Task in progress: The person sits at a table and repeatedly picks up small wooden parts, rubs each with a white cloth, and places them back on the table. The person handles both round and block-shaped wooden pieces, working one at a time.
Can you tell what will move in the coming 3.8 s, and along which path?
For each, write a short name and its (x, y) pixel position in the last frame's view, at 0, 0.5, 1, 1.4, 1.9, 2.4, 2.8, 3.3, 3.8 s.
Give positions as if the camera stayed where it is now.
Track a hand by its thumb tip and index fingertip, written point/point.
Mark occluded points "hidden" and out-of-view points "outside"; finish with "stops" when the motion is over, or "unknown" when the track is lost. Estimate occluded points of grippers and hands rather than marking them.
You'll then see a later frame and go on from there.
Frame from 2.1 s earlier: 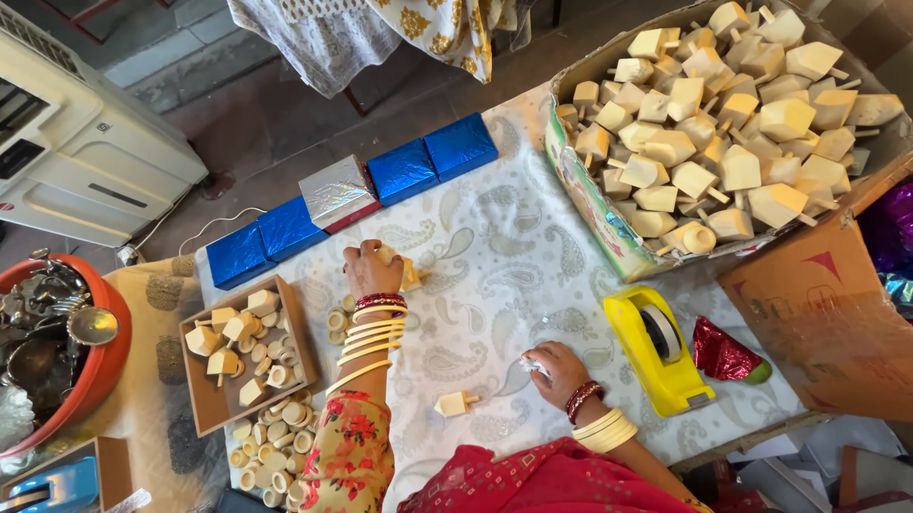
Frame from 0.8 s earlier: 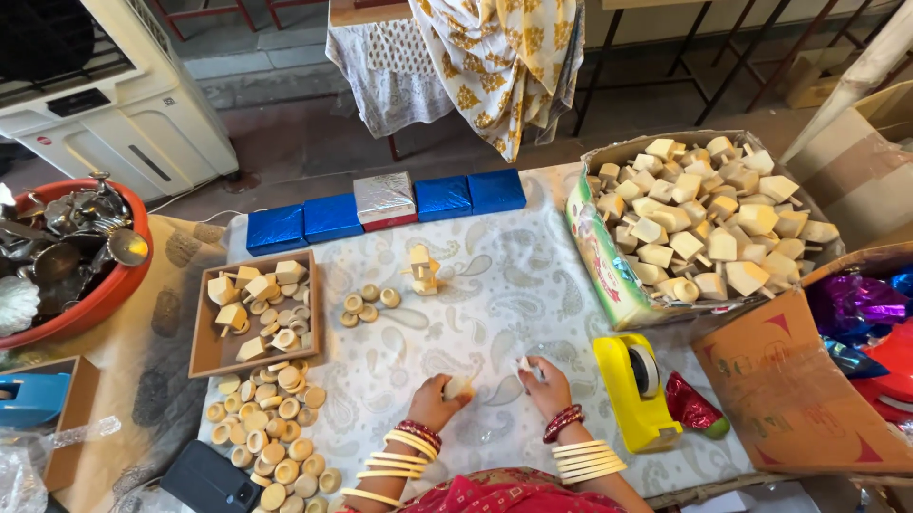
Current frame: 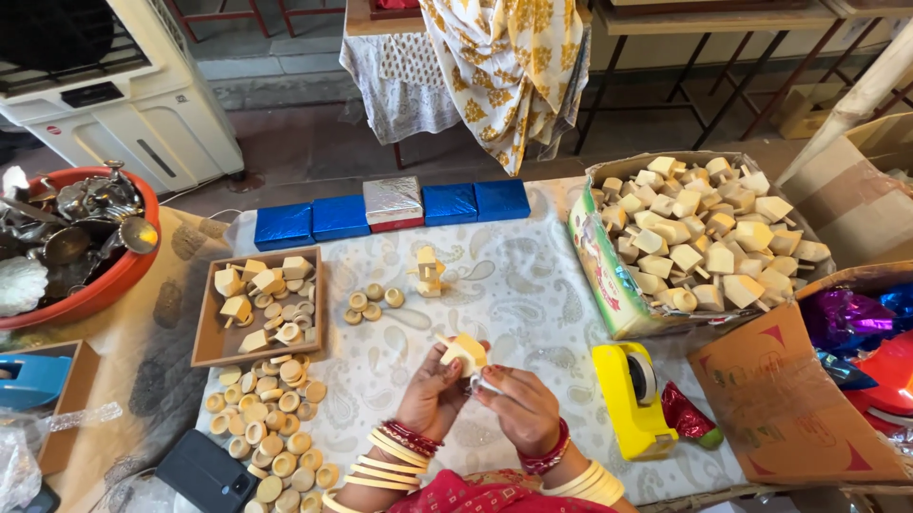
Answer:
small white cloth: (481, 382) (499, 375) (503, 354) (492, 364) (503, 350) (517, 345) (494, 345) (509, 328) (533, 338)
wooden spinning top: (464, 355) (476, 365) (482, 359) (479, 361) (498, 361) (482, 350) (480, 348) (494, 345) (498, 348)
left hand: (457, 363)/(459, 337) (476, 379)/(472, 361) (490, 380)/(474, 362) (489, 381)/(485, 367) (494, 378)/(502, 358) (473, 361)/(482, 342) (477, 357)/(483, 333) (477, 350)/(487, 321) (484, 361)/(493, 325)
right hand: (485, 392)/(481, 389) (499, 386)/(499, 367) (498, 382)/(498, 350) (500, 378)/(495, 367) (507, 387)/(501, 339) (521, 366)/(522, 347) (490, 381)/(490, 338) (502, 373)/(501, 318) (532, 353)/(536, 329)

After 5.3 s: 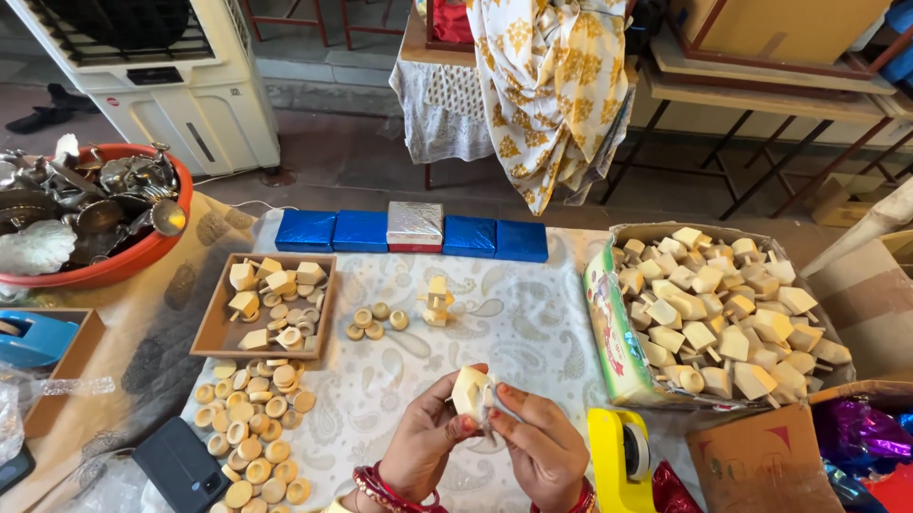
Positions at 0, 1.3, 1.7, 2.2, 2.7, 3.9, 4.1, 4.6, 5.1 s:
small white cloth: (494, 410) (526, 437) (519, 438) (523, 400) (530, 387) (523, 411) (514, 417) stops
wooden spinning top: (471, 393) (506, 421) (498, 411) (499, 386) (504, 377) (495, 393) (490, 398) (492, 391) (483, 380)
left hand: (472, 418)/(480, 371) (498, 448)/(493, 415) (488, 426)/(495, 396) (493, 398)/(496, 373) (498, 392)/(501, 363) (493, 398)/(496, 391) (502, 420)/(493, 393) (496, 407)/(493, 379) (488, 401)/(479, 376)
right hand: (494, 420)/(500, 408) (520, 447)/(521, 439) (521, 451)/(519, 440) (524, 413)/(526, 405) (528, 406)/(532, 391) (518, 413)/(519, 399) (514, 417)/(511, 406) (514, 411)/(509, 403) (519, 419)/(518, 409)

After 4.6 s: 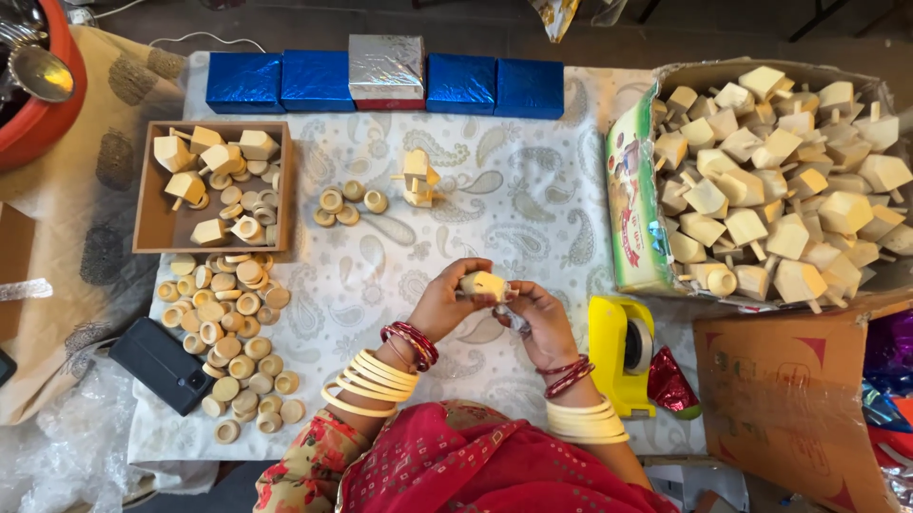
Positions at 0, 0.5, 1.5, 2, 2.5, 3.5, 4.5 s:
small white cloth: (511, 306) (513, 300) (507, 321) (505, 316) (503, 317) (514, 324) (520, 328)
wooden spinning top: (485, 286) (474, 277) (410, 149) stops
left hand: (491, 299)/(488, 267) (482, 292)/(471, 265) (405, 168)/(412, 133) (406, 180)/(403, 118) (217, 279)/(167, 289) (257, 208)/(228, 186) (279, 215)/(249, 183)
right hand: (512, 299)/(507, 290) (519, 301)/(518, 291) (508, 320)/(508, 311) (507, 319)/(507, 310) (503, 319)/(505, 310) (519, 326)/(519, 316) (523, 330)/(524, 319)

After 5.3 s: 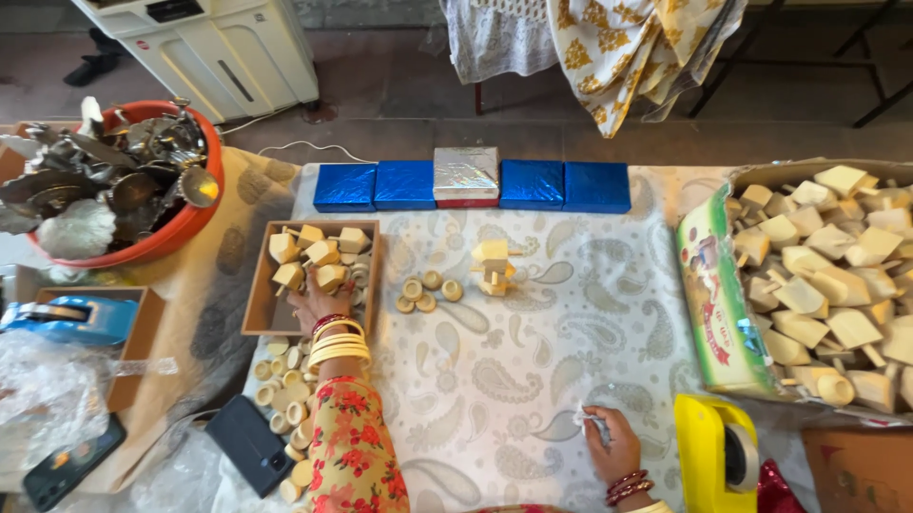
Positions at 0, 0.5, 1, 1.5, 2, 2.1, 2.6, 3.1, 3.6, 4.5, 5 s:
small white cloth: (585, 416) (586, 415) (587, 415) (588, 421) (583, 418) (582, 415) (582, 408) (579, 406) (578, 398) (540, 449) (549, 440)
wooden spinning top: (331, 276) (316, 276) (431, 371) (448, 387) (448, 387) (448, 387) (448, 387) (448, 387) (467, 369) (514, 422) (526, 436)
wooden spinning top: (322, 252) (322, 252) (322, 252) (325, 254) (313, 266) hidden hidden hidden (387, 396) stops
wooden spinning top: (354, 239) (354, 239) (354, 239) (354, 239) (354, 257) (349, 268) (349, 306) (417, 379) (414, 395) stops
left hand: (349, 287)/(308, 267) (330, 291)/(299, 280) (413, 360)/(389, 343) (370, 256)/(350, 230) (357, 279)/(340, 254) (358, 285)/(334, 264) (374, 307)/(339, 298) (434, 383)/(410, 356) (478, 382)/(465, 355) (491, 402)/(528, 390) (505, 415)/(534, 391)
right hand: (588, 420)/(590, 409) (590, 421)/(590, 409) (590, 418)/(588, 406) (591, 427)/(590, 414) (584, 423)/(584, 412) (583, 418)/(584, 408) (583, 412)/(583, 401) (582, 409)/(583, 397) (577, 400)/(579, 390) (562, 470)/(549, 458) (574, 462)/(565, 441)

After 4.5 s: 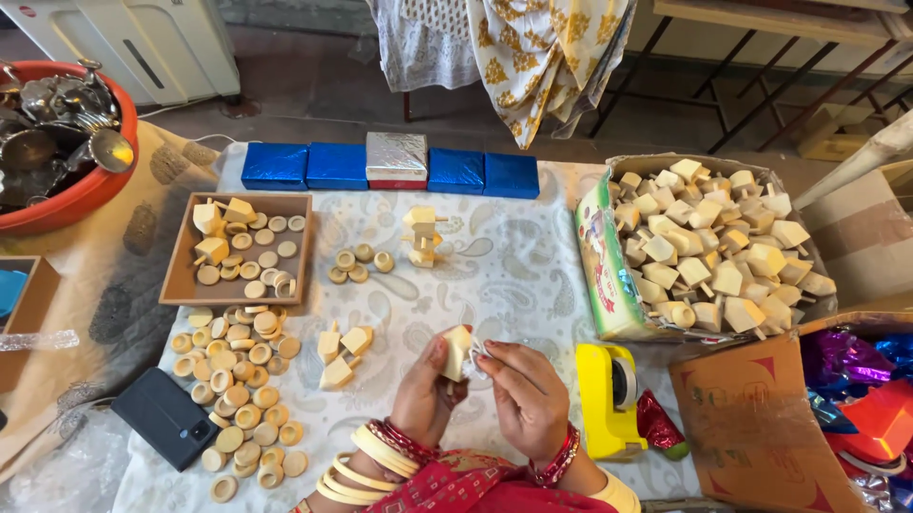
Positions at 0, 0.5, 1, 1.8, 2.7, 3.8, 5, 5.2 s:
small white cloth: (478, 355) (485, 351) (465, 370) (488, 347) (475, 356) (485, 347) (461, 387) (458, 393)
wooden spinning top: (455, 351) (466, 358) (449, 344) (470, 353) (459, 357) (469, 365) (459, 358) (455, 362)
left hand: (435, 339)/(466, 331) (447, 346)/(471, 330) (443, 343)/(460, 332) (454, 349)/(476, 336) (433, 338)/(472, 341) (444, 342)/(478, 340) (437, 347)/(468, 339) (425, 344)/(466, 337)
right hand: (496, 372)/(485, 358) (505, 368)/(498, 349) (480, 378)/(470, 361) (500, 357)/(493, 339) (480, 381)/(470, 363) (491, 372)/(484, 354) (471, 398)/(457, 385) (465, 412)/(458, 408)

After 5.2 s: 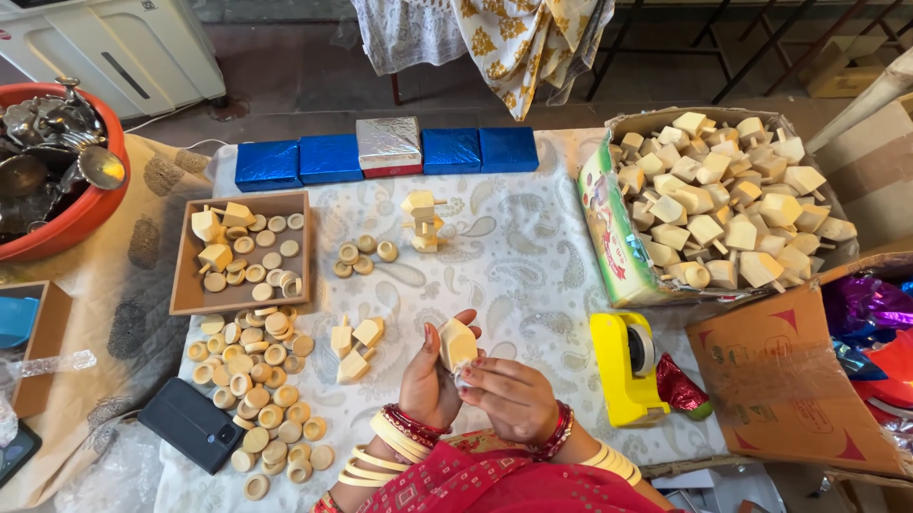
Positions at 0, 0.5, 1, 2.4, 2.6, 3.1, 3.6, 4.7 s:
small white cloth: (464, 375) hidden hidden (501, 328) (521, 322) (516, 347) (507, 337) (515, 348)
wooden spinning top: (458, 343) (463, 334) (471, 356) (481, 338) (488, 314) (484, 338) (479, 333) (484, 346)
left hand: (427, 328)/(468, 317) (455, 339)/(475, 324) (447, 332)/(473, 327) (469, 343)/(470, 308) (473, 323)/(476, 297) (481, 351)/(488, 319) (477, 346)/(481, 310) (469, 359)/(476, 328)
right hand: (473, 392)/(465, 390) (478, 370)/(467, 353) (471, 380)/(468, 333) (504, 339)/(502, 330) (517, 332)/(528, 319) (512, 344)/(512, 334) (507, 347)/(514, 338) (515, 358)/(523, 347)

